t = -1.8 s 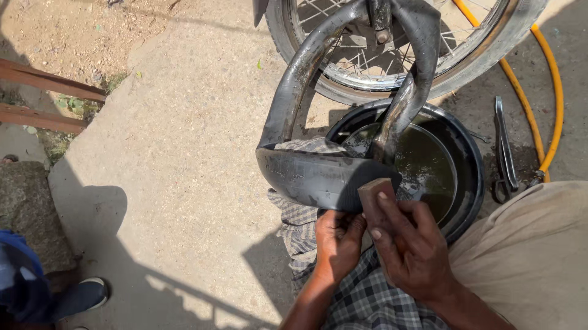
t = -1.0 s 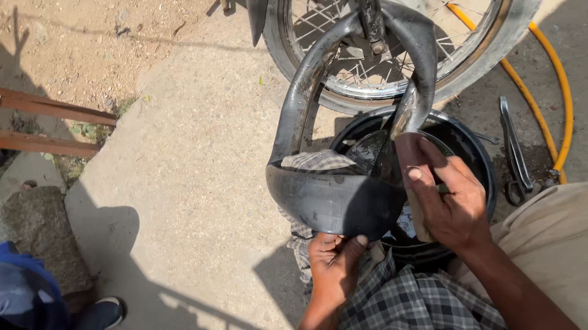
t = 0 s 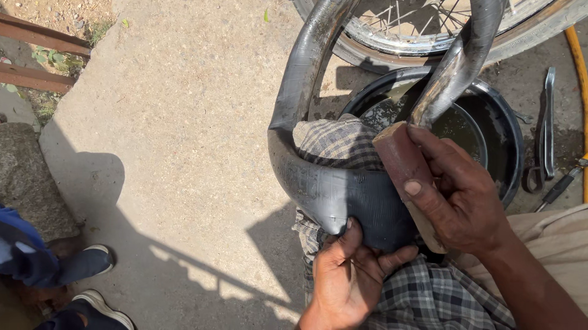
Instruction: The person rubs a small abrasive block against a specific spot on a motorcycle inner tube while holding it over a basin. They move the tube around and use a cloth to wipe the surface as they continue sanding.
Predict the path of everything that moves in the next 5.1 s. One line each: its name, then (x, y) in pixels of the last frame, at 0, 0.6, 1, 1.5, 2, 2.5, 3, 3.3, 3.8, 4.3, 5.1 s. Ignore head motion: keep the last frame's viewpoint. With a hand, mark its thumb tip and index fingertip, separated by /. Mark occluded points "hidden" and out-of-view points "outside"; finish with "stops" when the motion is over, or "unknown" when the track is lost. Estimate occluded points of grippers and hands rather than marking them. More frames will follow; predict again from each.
reddish-brown abrasive sanding block: (410, 180) (422, 183) (414, 239) (411, 248) (399, 231) (403, 193) (431, 202) (414, 211) (440, 198) (436, 233) (435, 202)
black rubber motorcycle inner tube: (342, 198) (340, 203) (350, 189) (341, 191) (338, 181) (339, 188) (348, 214) (348, 195) (357, 213) (352, 204) (342, 204)
left hand: (347, 228)/(376, 217) (351, 229)/(379, 226) (369, 216)/(396, 225) (375, 221)/(391, 221) (370, 211)/(388, 207) (384, 225)/(402, 230) (380, 234)/(390, 217) (393, 239)/(405, 230) (381, 235)/(397, 221) (348, 224)/(370, 212) (363, 213)/(382, 201)
right hand: (417, 185)/(417, 132) (438, 202)/(453, 151) (393, 261)/(408, 214) (406, 247)/(417, 205) (390, 250)/(400, 207) (403, 201)/(414, 158) (426, 211)/(430, 179) (416, 222)/(427, 183) (442, 204)/(454, 171) (438, 237)/(448, 194) (426, 212)/(451, 170)

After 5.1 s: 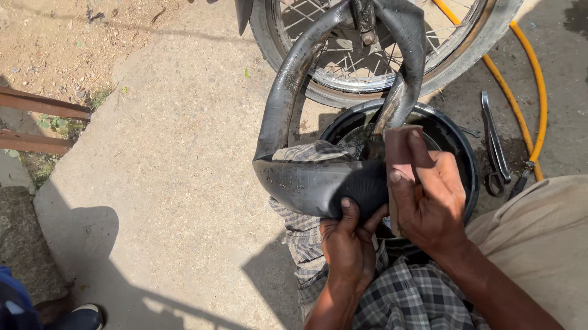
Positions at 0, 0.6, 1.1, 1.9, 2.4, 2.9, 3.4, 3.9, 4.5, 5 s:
reddish-brown abrasive sanding block: (400, 172) (389, 204) (381, 165) (388, 180) (397, 156) (413, 172) (382, 196) (376, 164) (413, 193) (393, 233)
black rubber motorcycle inner tube: (327, 187) (331, 174) (327, 174) (334, 172) (333, 173) (337, 188) (329, 175) (325, 172) (334, 187) (335, 180)
left hand: (345, 193)/(360, 184) (359, 184)/(375, 196) (365, 188)/(378, 195) (367, 190)/(384, 193) (364, 192)/(379, 189) (355, 193)/(368, 182) (352, 185)/(367, 180) (364, 184)/(378, 184) (357, 195)/(363, 181) (367, 192)/(381, 193)
right hand: (393, 181)/(409, 145) (373, 209)/(389, 170) (381, 182)/(382, 152) (385, 190)/(401, 158) (399, 191)/(420, 157) (415, 172)/(433, 141) (375, 207)/(388, 168) (377, 177)/(385, 146) (404, 191)/(423, 157) (384, 228)/(399, 192)

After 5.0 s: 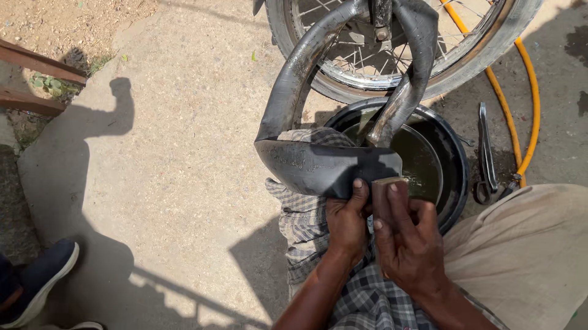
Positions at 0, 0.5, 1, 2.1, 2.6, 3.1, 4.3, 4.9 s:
reddish-brown abrasive sanding block: (387, 213) (394, 191) (395, 200) (394, 158) (373, 200) (371, 185) (390, 193) (379, 186)
black rubber motorcycle inner tube: (329, 169) (333, 171) (333, 177) (332, 173) (318, 173) (322, 172) (327, 165) (324, 163)
left hand: (361, 177)/(374, 179) (364, 182)/(375, 176) (363, 205)/(360, 191) (359, 189)/(357, 175) (357, 200)/(361, 193) (360, 202)/(362, 196) (365, 202)/(364, 201) (367, 196)/(368, 193)
right hand: (378, 209)/(391, 173) (386, 191)/(400, 159) (399, 195)/(403, 162) (388, 158)/(394, 127) (370, 189)/(369, 159) (363, 187)/(361, 154) (387, 185)/(389, 155) (374, 191)/(376, 162)

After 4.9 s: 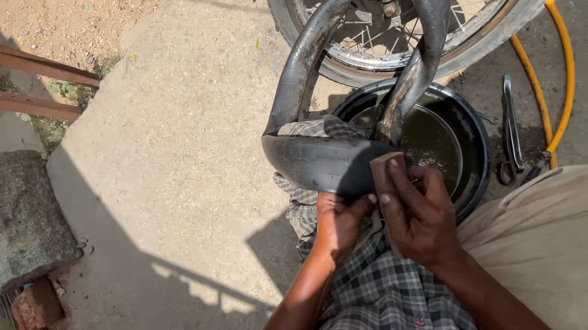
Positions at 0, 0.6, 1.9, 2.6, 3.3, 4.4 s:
reddish-brown abrasive sanding block: (390, 194) (409, 187) (385, 227) (395, 172) (399, 160) (393, 155)
black rubber motorcycle inner tube: (331, 165) (337, 187) (327, 177) (333, 190) (335, 172) (329, 173)
left hand: (376, 202)/(377, 198) (370, 201)/(363, 175) (368, 209)/(372, 200) (361, 201)/(351, 207) (379, 198)/(380, 186) (379, 198)/(384, 198)
right hand: (383, 200)/(386, 168) (407, 178)/(415, 146) (379, 211)/(382, 180) (392, 165)/(405, 131) (401, 164)/(414, 132) (396, 163)/(404, 137)

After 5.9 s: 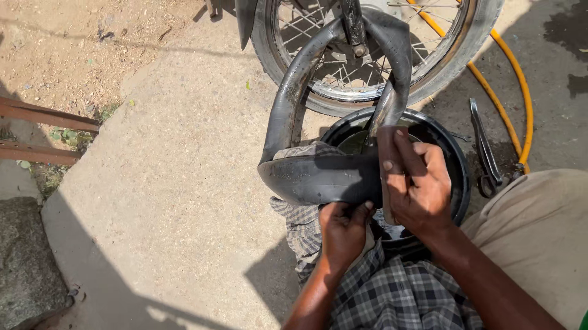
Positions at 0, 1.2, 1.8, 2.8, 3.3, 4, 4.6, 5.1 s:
reddish-brown abrasive sanding block: (390, 170) (403, 196) (380, 209) (377, 150) (394, 176) (385, 155) (387, 207) (374, 170)
black rubber motorcycle inner tube: (327, 180) (327, 168) (329, 168) (321, 163) (325, 172) (329, 170) (331, 162) (324, 158)
left hand: (367, 195)/(370, 190) (353, 198)/(346, 193) (363, 195)/(368, 192) (367, 185)/(370, 178) (361, 192)/(364, 193) (367, 192)/(372, 189) (372, 196)/(375, 190) (371, 197)/(375, 196)
right hand: (390, 175)/(397, 149) (415, 180)/(398, 162) (380, 216)/(383, 180) (378, 155)/(384, 129) (390, 169)/(396, 142) (388, 162)/(392, 137) (384, 192)/(390, 163) (376, 178)/(383, 150)

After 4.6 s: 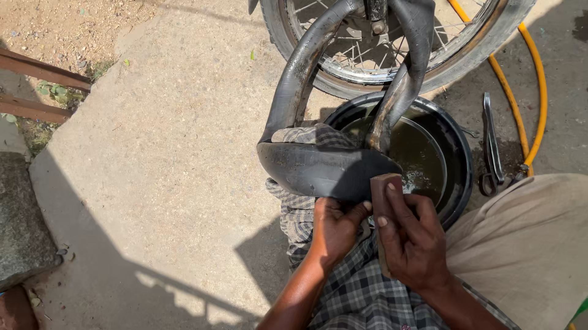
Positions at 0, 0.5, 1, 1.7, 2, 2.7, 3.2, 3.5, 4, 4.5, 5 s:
reddish-brown abrasive sanding block: (385, 220) (370, 181) (377, 180) (365, 174) (380, 202) (382, 233) (373, 182) (371, 221) (363, 170) (384, 150) (389, 174)
black rubber motorcycle inner tube: (327, 172) (320, 169) (319, 184) (316, 169) (321, 164) (329, 176) (320, 170) (320, 173) (318, 171) (325, 193) (316, 172)
left hand: (369, 207)/(372, 200) (368, 208)/(373, 206) (360, 201)/(365, 202) (362, 203)/(368, 210) (364, 202)/(369, 206) (367, 202)/(374, 199) (363, 209)/(370, 207) (359, 205)/(363, 204) (364, 207)/(370, 206) (360, 218)/(365, 219) (318, 197)/(327, 206)
right hand: (382, 205)/(387, 174) (373, 189)/(379, 161) (377, 185)/(382, 156) (369, 180)/(374, 151) (373, 203)/(377, 172) (378, 209)/(386, 176) (374, 184)/(380, 157) (364, 210)/(370, 177) (372, 180)/(374, 156) (382, 153)/(385, 124) (400, 172)/(405, 147)

